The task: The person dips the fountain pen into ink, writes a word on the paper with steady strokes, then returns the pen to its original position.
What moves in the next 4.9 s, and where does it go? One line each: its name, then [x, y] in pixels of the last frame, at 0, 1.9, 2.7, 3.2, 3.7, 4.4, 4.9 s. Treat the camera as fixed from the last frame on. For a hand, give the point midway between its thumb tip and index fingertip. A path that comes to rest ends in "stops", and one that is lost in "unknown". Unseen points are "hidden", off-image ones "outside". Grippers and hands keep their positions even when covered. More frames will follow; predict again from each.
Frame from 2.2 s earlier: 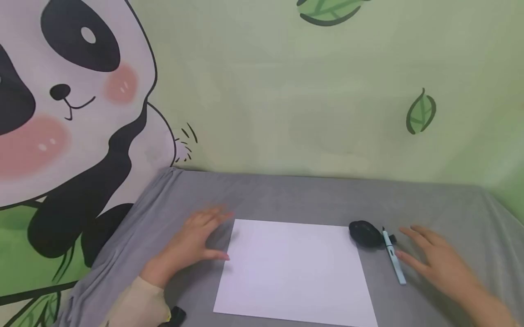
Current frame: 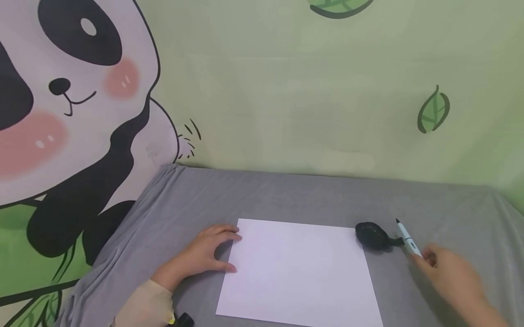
light blue fountain pen: [411, 244] [431, 238] [434, 239] [425, 232] [414, 226] [402, 229] [395, 233]
right hand: [401, 251] [414, 233] [415, 230] [403, 222] [389, 219] [374, 226] [371, 227]

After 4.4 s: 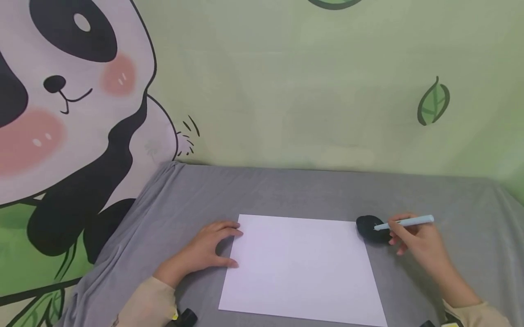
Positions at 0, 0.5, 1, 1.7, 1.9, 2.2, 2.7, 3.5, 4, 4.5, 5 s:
light blue fountain pen: [402, 223] [396, 226] [395, 226] [398, 229] [398, 230] [398, 230] [398, 229] [405, 220] [407, 210] [383, 209] [356, 217]
right hand: [374, 220] [371, 220] [371, 221] [373, 223] [373, 222] [373, 222] [374, 223] [375, 213] [371, 205] [350, 202] [325, 211]

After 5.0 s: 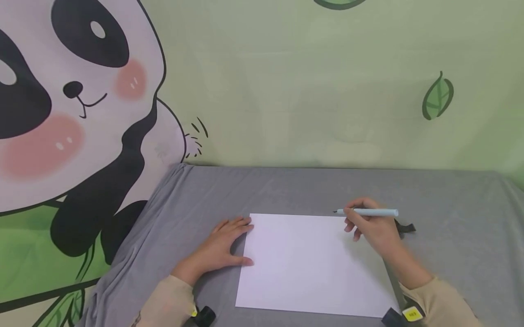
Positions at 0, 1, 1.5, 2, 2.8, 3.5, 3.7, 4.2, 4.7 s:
light blue fountain pen: [366, 212] [334, 227] [330, 234] stops
right hand: [335, 206] [308, 223] [305, 229] stops

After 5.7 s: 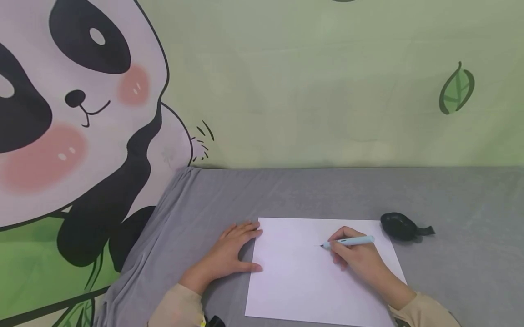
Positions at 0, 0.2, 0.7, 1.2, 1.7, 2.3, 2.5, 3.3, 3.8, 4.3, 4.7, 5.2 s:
light blue fountain pen: [347, 242] [349, 241] [350, 241] [353, 240] [355, 239] [358, 240] [359, 240] [363, 238] [365, 238] stops
right hand: [321, 237] [322, 237] [324, 236] [327, 236] [330, 235] [332, 235] [333, 234] [336, 233] [339, 233] stops

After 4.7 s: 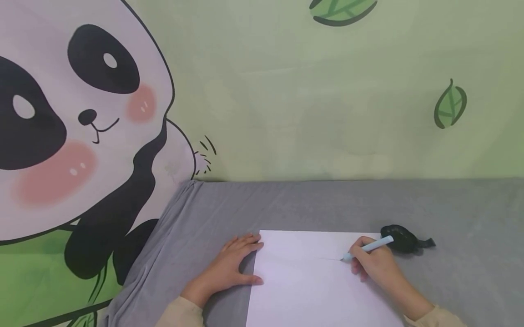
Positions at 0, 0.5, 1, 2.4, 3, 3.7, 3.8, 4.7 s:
light blue fountain pen: [367, 249] [368, 248] [370, 245] [353, 251] stops
right hand: [341, 244] [341, 243] [342, 238] [325, 243] stops

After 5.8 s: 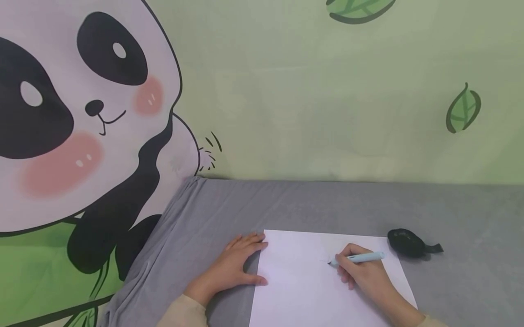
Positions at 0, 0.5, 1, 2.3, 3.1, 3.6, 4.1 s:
right hand: [328, 252] [327, 255] [325, 258] [322, 262] [321, 261] [322, 260] [324, 256]

